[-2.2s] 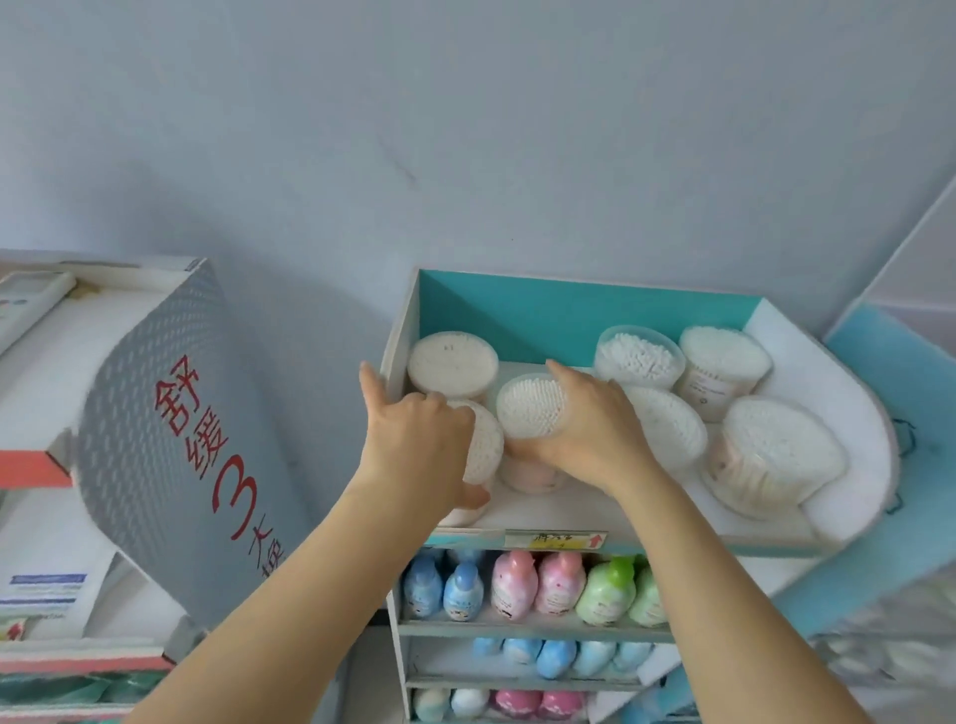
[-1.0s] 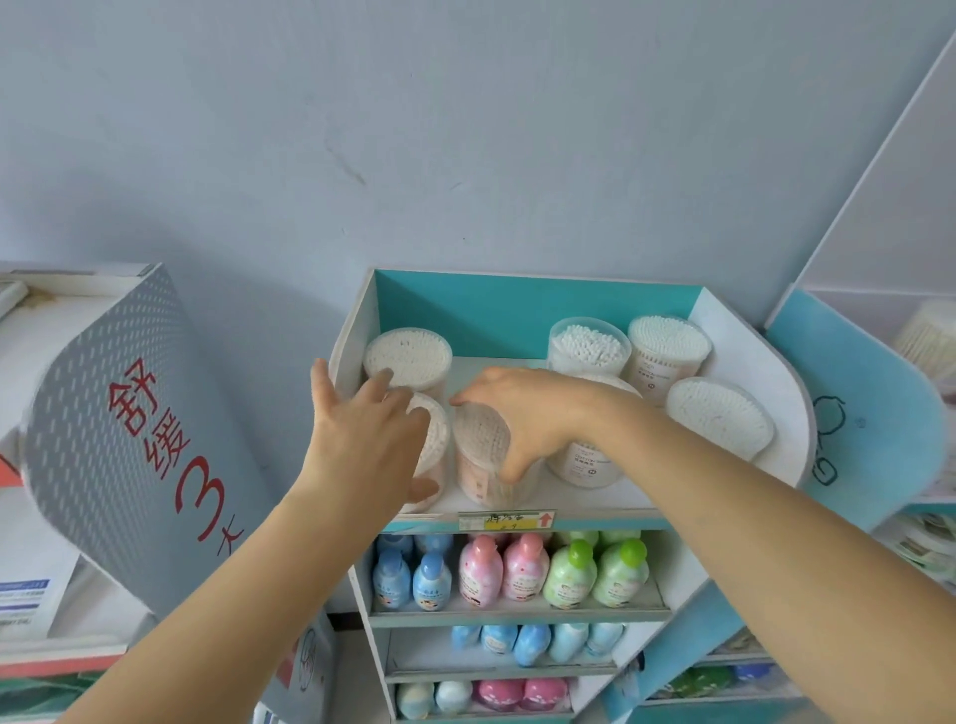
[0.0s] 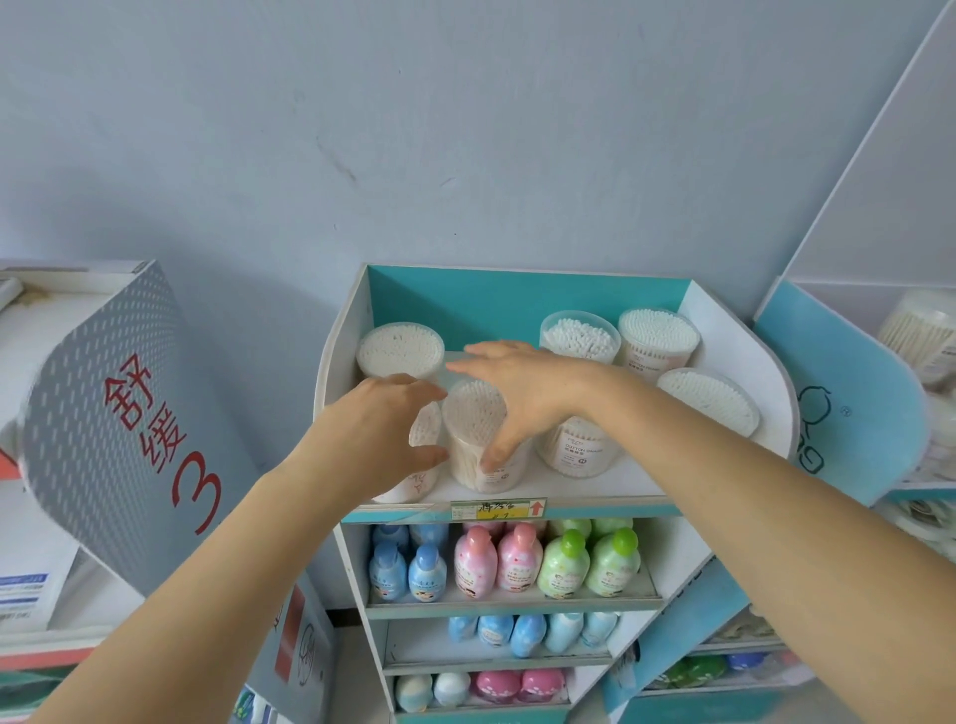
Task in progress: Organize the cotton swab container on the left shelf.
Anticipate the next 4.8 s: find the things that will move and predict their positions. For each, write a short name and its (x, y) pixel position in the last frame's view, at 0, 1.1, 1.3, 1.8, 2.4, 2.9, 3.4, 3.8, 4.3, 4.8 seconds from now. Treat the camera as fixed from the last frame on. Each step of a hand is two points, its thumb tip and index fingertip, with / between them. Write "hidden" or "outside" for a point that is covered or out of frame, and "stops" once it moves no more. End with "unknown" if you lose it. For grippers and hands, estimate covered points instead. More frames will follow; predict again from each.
clear round cotton swab tub: (583, 430) (583, 430) (600, 439) (599, 440) (600, 441) (598, 441) (598, 443) (596, 440) stops
clear round cotton swab tub: (707, 409) (707, 409) (703, 425) (704, 439) (701, 440) (693, 442) stops
clear tub of loosely packed cotton swabs: (578, 345) (578, 345) (578, 345) (578, 345) (578, 345) (578, 345) (578, 345) (578, 345) (578, 345) (558, 351)
left hand: (452, 446)/(451, 382) (579, 441)/(557, 364) (628, 452)/(625, 368) (630, 468)/(627, 369) (639, 467)/(617, 370) (636, 467)/(608, 376) (632, 466)/(606, 378) (634, 466)/(604, 378) (553, 374)/(524, 309) (444, 367)/(412, 350)
right hand: (480, 467)/(445, 354) (601, 404)/(605, 323) (672, 448)/(659, 348) (706, 464)/(642, 359) (662, 432)/(648, 342) (647, 444)/(659, 355) (656, 450)/(652, 363) (673, 459)/(629, 363) (600, 364)/(590, 296) (549, 355)/(556, 288)

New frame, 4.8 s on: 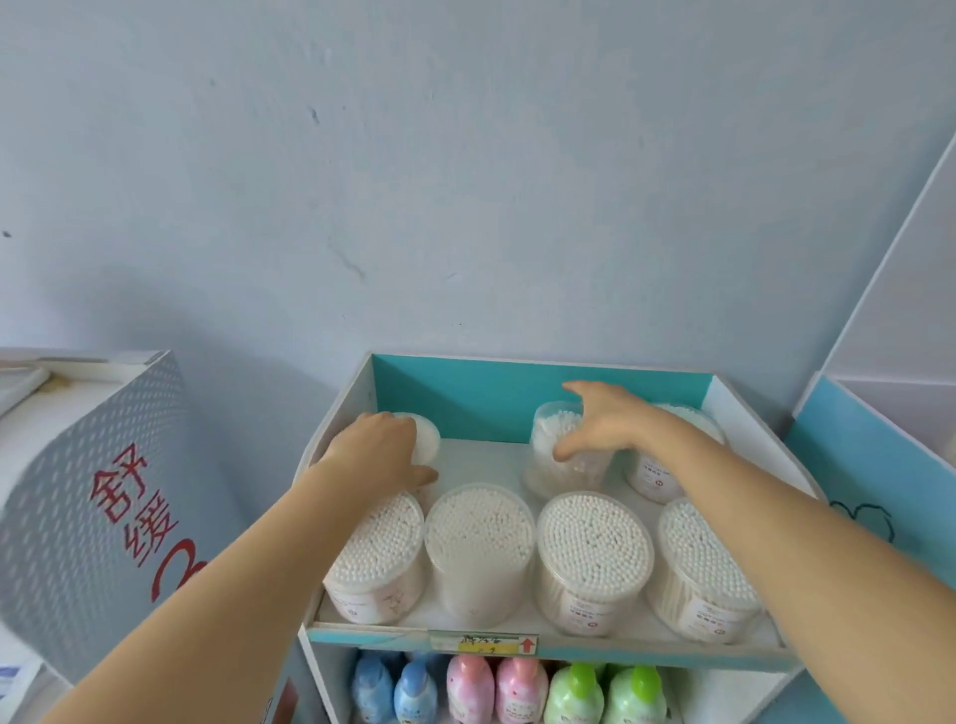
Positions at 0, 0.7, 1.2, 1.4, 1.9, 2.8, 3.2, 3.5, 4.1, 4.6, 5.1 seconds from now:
clear round cotton swab tub: (406, 452) (413, 453) (415, 452) (408, 455) (429, 448) stops
clear tub of loosely packed cotton swabs: (565, 449) (533, 453) (521, 455) (523, 455) (523, 455) (531, 458) (532, 454) (538, 412) (568, 492) stops
clear round cotton swab tub: (671, 454) (671, 454) (671, 454) (671, 454) (666, 453) (602, 453) (601, 452) (631, 408) (689, 502) (688, 523) (688, 523)
left hand: (437, 466)/(407, 444) (451, 438)/(410, 432) (456, 444)/(421, 420) (438, 475)/(421, 413) (450, 470)/(447, 398) (554, 474)/(543, 401) (553, 480)/(541, 395) (562, 420)/(541, 335) (620, 524)/(578, 403) (443, 450)/(416, 389) (458, 467)/(419, 401)
right hand: (552, 456)/(564, 380) (508, 436)/(528, 372) (504, 463)/(518, 388) (590, 436)/(597, 377) (654, 472)/(666, 421) (582, 465)/(600, 390) (587, 470)/(607, 386) (616, 413)/(646, 333) (674, 534)/(666, 399) (538, 452)/(546, 370) (512, 484)/(533, 387)

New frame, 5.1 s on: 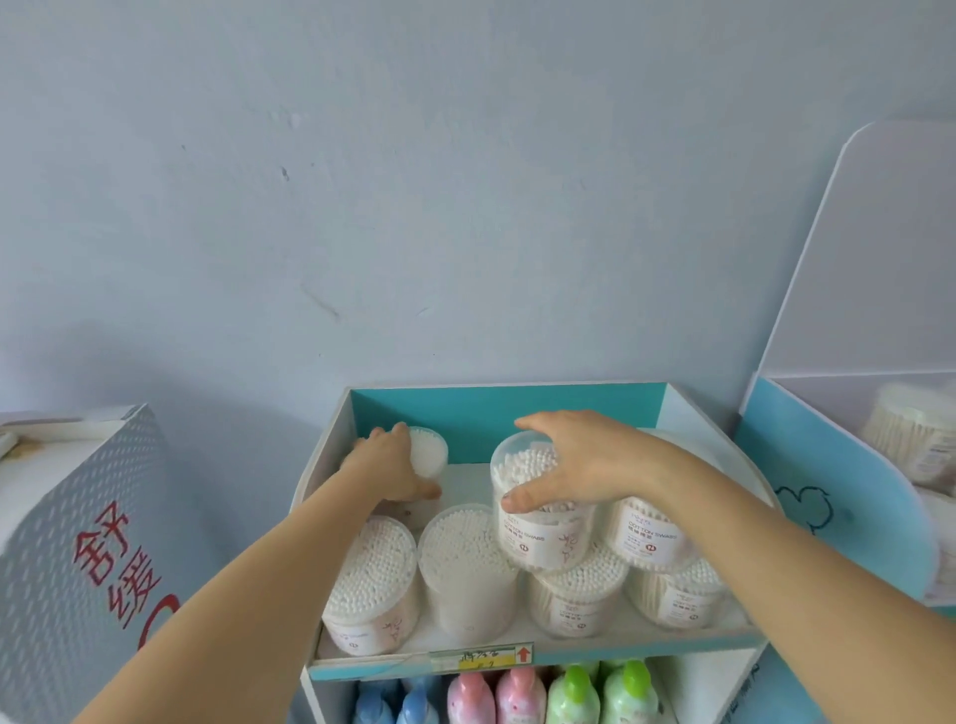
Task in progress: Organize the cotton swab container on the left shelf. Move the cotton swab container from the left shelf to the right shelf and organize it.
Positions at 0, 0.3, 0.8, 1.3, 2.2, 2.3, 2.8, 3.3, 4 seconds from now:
clear round cotton swab tub: (412, 472) (414, 418) (405, 516) (398, 520) (405, 510) (405, 510) hidden hidden hidden
clear round cotton swab tub: (657, 518) (657, 518) (657, 518) (657, 518) (649, 495) (656, 499) (642, 495) stops
left hand: (443, 490)/(399, 430) (439, 397)/(383, 374) (444, 526)/(404, 421) (442, 522)/(412, 425) (590, 535)/(531, 401) (635, 523)/(557, 381) outside outside/(901, 358) outside/(911, 381)
right hand: (497, 500)/(508, 409) (495, 504)/(507, 411) (517, 496)/(535, 403) (548, 507)/(557, 433) (649, 523)/(677, 398) (682, 515)/(700, 391) outside outside outside

